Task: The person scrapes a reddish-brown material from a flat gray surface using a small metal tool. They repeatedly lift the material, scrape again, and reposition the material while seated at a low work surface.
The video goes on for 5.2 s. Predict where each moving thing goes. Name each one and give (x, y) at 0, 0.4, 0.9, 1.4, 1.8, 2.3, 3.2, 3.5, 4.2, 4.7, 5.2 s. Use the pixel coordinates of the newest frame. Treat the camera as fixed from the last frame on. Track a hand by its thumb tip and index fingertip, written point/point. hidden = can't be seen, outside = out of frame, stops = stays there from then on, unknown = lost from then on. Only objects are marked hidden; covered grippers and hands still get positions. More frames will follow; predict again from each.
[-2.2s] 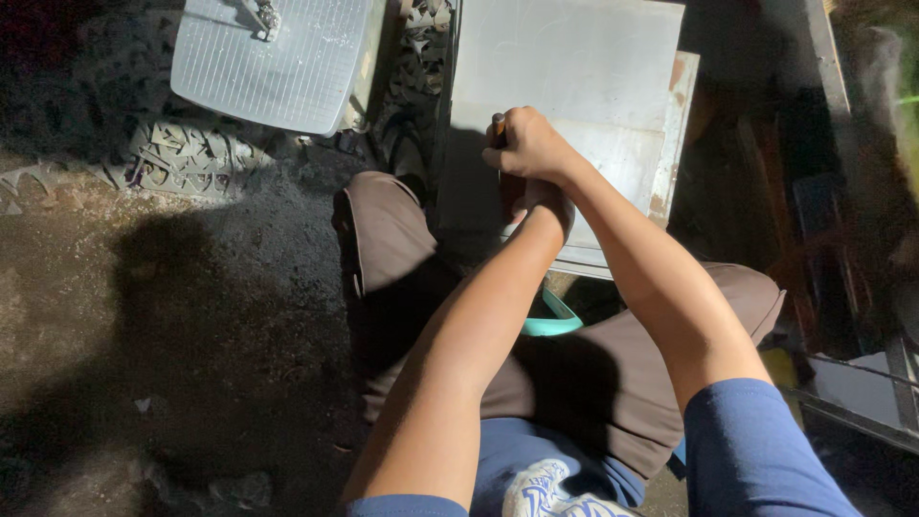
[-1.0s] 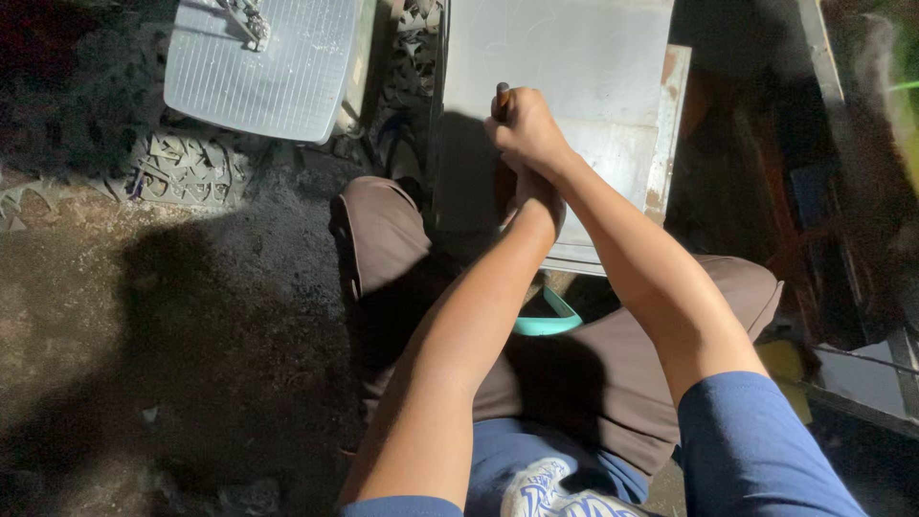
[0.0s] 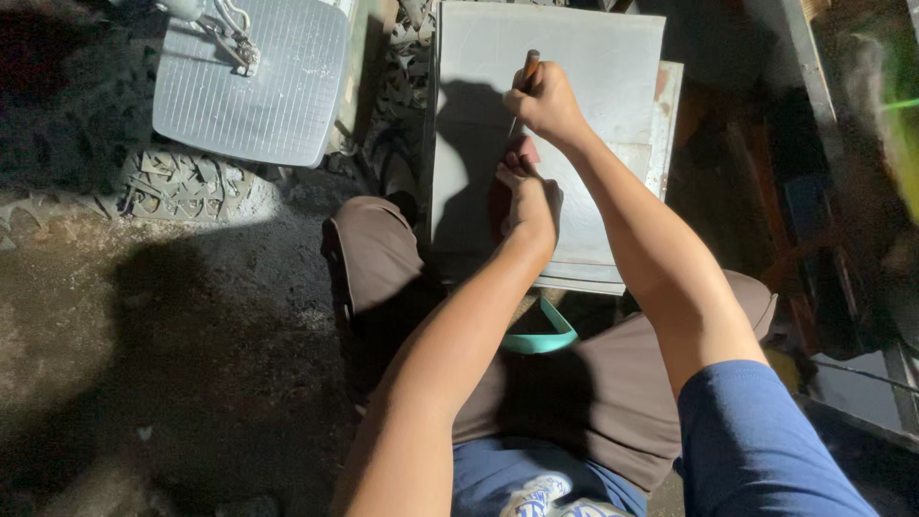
wooden-handled metal awl: (523, 92) (545, 78) (572, 90) (584, 97) (590, 107) (610, 111) (511, 282) (497, 270) (492, 269) (499, 289) (501, 290)
flat reddish-brown template piece: (503, 190) (503, 190) (502, 187) (504, 186) (504, 183) (514, 160) (500, 215) (504, 209) (505, 212) (499, 220) (497, 217)
left hand: (498, 202)/(520, 160) (499, 224)/(526, 161) (492, 229)/(522, 163) (490, 226)/(523, 157) (494, 222)/(523, 157) (516, 183)/(517, 166) (514, 181)/(517, 180) (514, 181)/(518, 180) (508, 185)/(514, 182) (505, 191)/(513, 180) (502, 190)/(510, 177)
right hand: (512, 96)/(532, 106) (534, 82)/(550, 96) (562, 81)/(569, 95) (573, 87)/(581, 103) (581, 92)/(591, 108) (604, 94)/(613, 116) (500, 266)/(508, 258) (494, 269)/(495, 251) (484, 264)/(487, 243) (492, 282)/(498, 282) (498, 293)/(503, 293)

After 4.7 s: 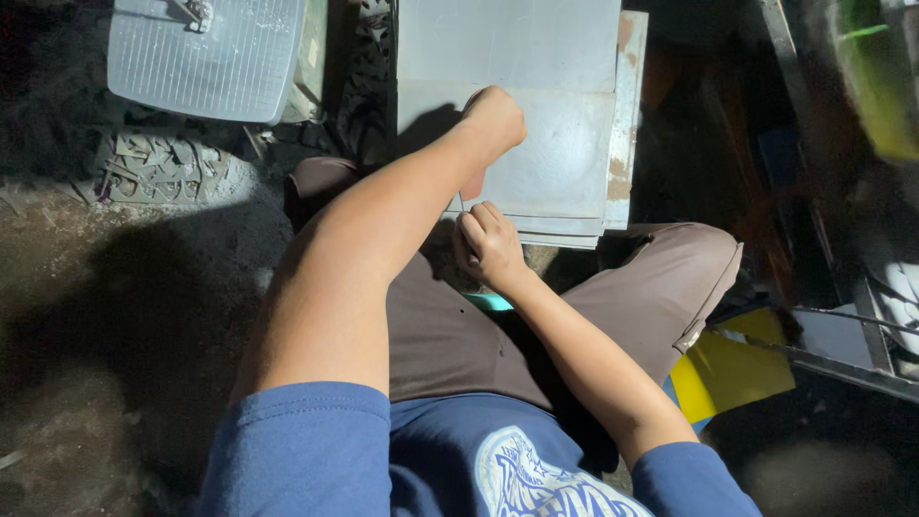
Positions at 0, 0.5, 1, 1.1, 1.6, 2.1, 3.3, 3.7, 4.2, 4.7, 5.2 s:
wooden-handled metal awl: (468, 236) (470, 237) (473, 236) (475, 235) (616, 165) (623, 134) (632, 132) stops
flat reddish-brown template piece: (472, 178) (470, 175) (471, 174) (471, 173) (466, 147) (452, 145) (425, 118) (427, 129) (429, 141) stops
left hand: (476, 148)/(484, 136) (473, 147)/(480, 133) (467, 157)/(481, 136) (476, 146)/(484, 136) (458, 175)/(471, 128) (458, 101)/(453, 99) (416, 148)/(429, 146) (413, 145)/(427, 141) (428, 174)/(426, 120) (429, 172)/(428, 124) (431, 174)/(431, 126)
right hand: (461, 230)/(465, 227) (468, 241)/(471, 239) (469, 238)/(472, 237) (468, 233)/(475, 236) (599, 149)/(604, 136) (611, 115)/(609, 117) (620, 113)/(615, 120) stops

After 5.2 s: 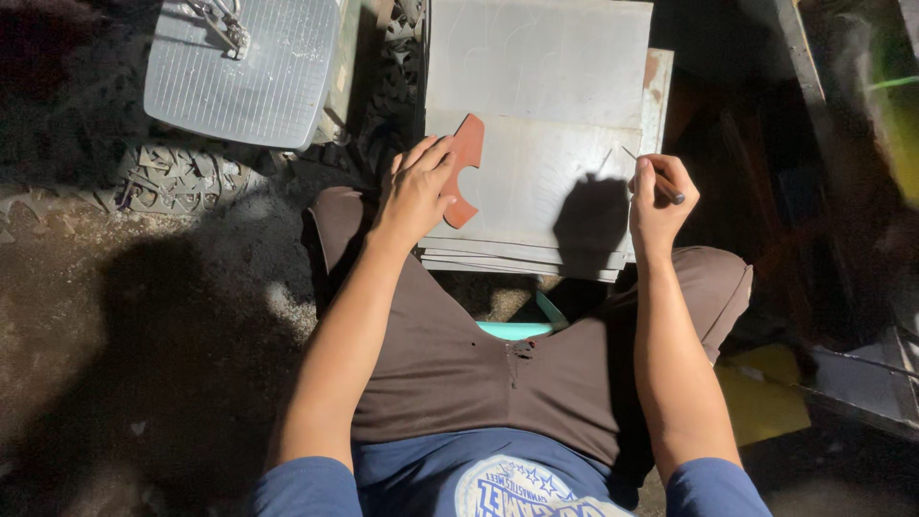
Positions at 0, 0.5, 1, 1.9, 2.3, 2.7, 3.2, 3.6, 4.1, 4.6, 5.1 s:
wooden-handled metal awl: (655, 177) (652, 174) (653, 176) (654, 177) (663, 177) (666, 176) (659, 176) (577, 124) (537, 122) (534, 122) (528, 121)
flat reddish-brown template piece: (454, 169) (454, 169) (453, 170) (460, 170) (467, 167) (464, 172) (468, 171) (465, 153) (467, 158) stops
left hand: (450, 201)/(452, 155) (452, 200)/(453, 154) (450, 203)/(452, 156) (460, 203)/(463, 152) (456, 185)/(463, 160) (453, 176)/(458, 165) (452, 181)/(461, 169) (457, 209)/(456, 166) (465, 215)/(467, 148) (466, 220)/(471, 151) (465, 217)/(467, 167)
right hand: (644, 158)/(637, 164) (640, 156)/(634, 163) (642, 159)/(636, 164) (644, 158)/(637, 165) (653, 159)/(646, 166) (656, 159)/(651, 163) (647, 159)/(642, 163) (570, 124)/(566, 117) (527, 107)/(524, 122) stops

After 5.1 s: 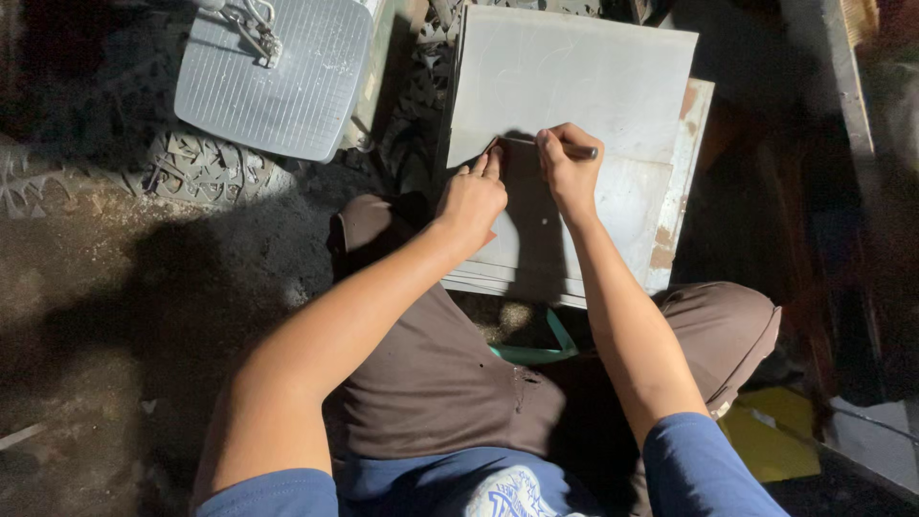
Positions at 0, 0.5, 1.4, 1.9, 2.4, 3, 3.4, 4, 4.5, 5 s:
wooden-handled metal awl: (550, 145) (554, 163) (548, 180) (539, 202) (530, 220) (526, 230) (529, 230) (533, 221) stops
left hand: (478, 234)/(485, 184) (475, 194)/(492, 152) (483, 184)/(492, 159) (476, 189)/(488, 163) (475, 190)/(486, 163) (476, 193)/(488, 162) (480, 188)/(492, 159) (475, 188)/(492, 159) (486, 173)/(492, 158) (482, 176)/(491, 156)
right hand: (543, 129)/(542, 149) (549, 146)/(545, 163) (545, 165)/(540, 176) (533, 187)/(530, 194) (525, 205)/(523, 213) (522, 215)/(519, 221) (526, 217)/(522, 225) (527, 206)/(523, 215) (522, 203)/(517, 210) (529, 200)/(521, 209)

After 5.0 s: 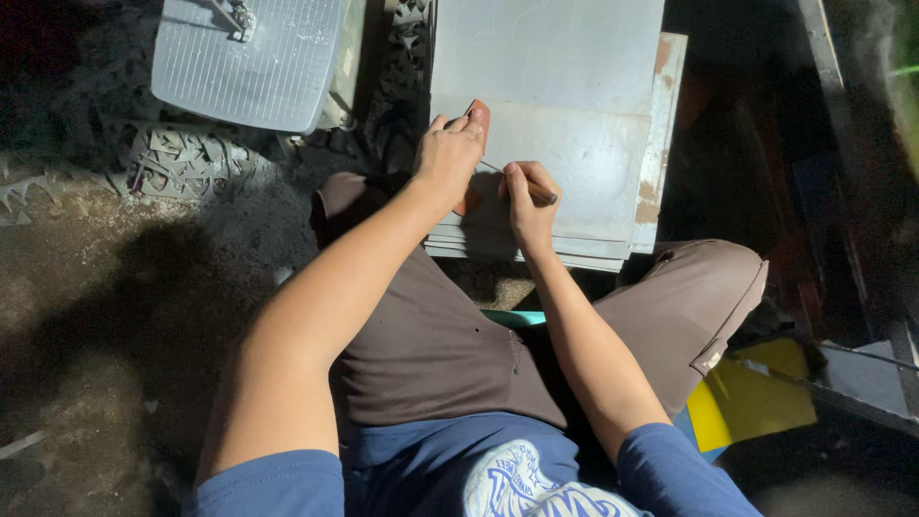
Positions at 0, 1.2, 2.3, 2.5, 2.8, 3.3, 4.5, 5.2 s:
wooden-handled metal awl: (518, 181) (495, 193) (481, 193) (470, 191) (461, 195) (473, 206) (523, 193) (532, 204)
left hand: (463, 149)/(471, 128) (468, 138)/(469, 115) (461, 151)/(470, 127) (467, 151)/(471, 137) (463, 162)/(472, 136) (465, 151)/(474, 130) (450, 187)/(473, 126) (445, 193)/(473, 125)
right hand: (512, 166)/(504, 177) (491, 176)/(491, 181) (478, 176)/(484, 186) (469, 171)/(476, 180) (458, 175)/(468, 183) (466, 186)/(470, 196) (512, 190)/(522, 192) (522, 201)/(533, 205)

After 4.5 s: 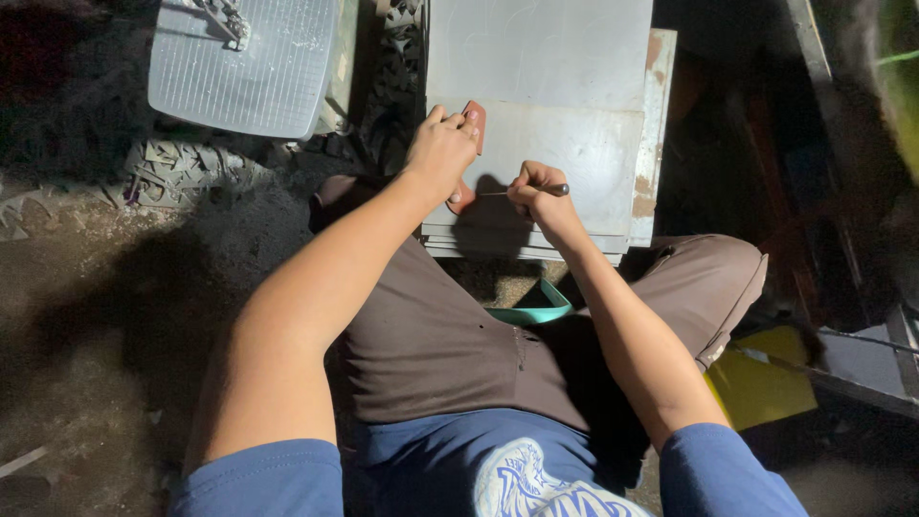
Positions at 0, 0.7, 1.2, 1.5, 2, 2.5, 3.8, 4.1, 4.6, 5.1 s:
wooden-handled metal awl: (523, 192) (532, 203) (527, 212) (520, 216) (460, 259) (462, 266) (399, 166) (418, 181) stops
flat reddish-brown template piece: (459, 157) (460, 154) (459, 154) (460, 156) (458, 156) (461, 157) (472, 154) (477, 134) stops
left hand: (448, 188)/(470, 127) (444, 194)/(470, 126) (443, 192)/(468, 127) (443, 197)/(465, 125) (442, 191)/(466, 123) (458, 159)/(463, 140) (478, 181)/(495, 151) (486, 184)/(504, 154) (483, 189)/(504, 158) (482, 192)/(504, 159)
right hand: (511, 189)/(522, 191) (522, 200)/(534, 204) (517, 210)/(527, 216) (513, 212)/(521, 217) (456, 249)/(464, 250) (457, 252)/(462, 250) (391, 170)/(384, 146) (417, 191)/(417, 172) (425, 197)/(426, 180) (416, 191)/(419, 178)

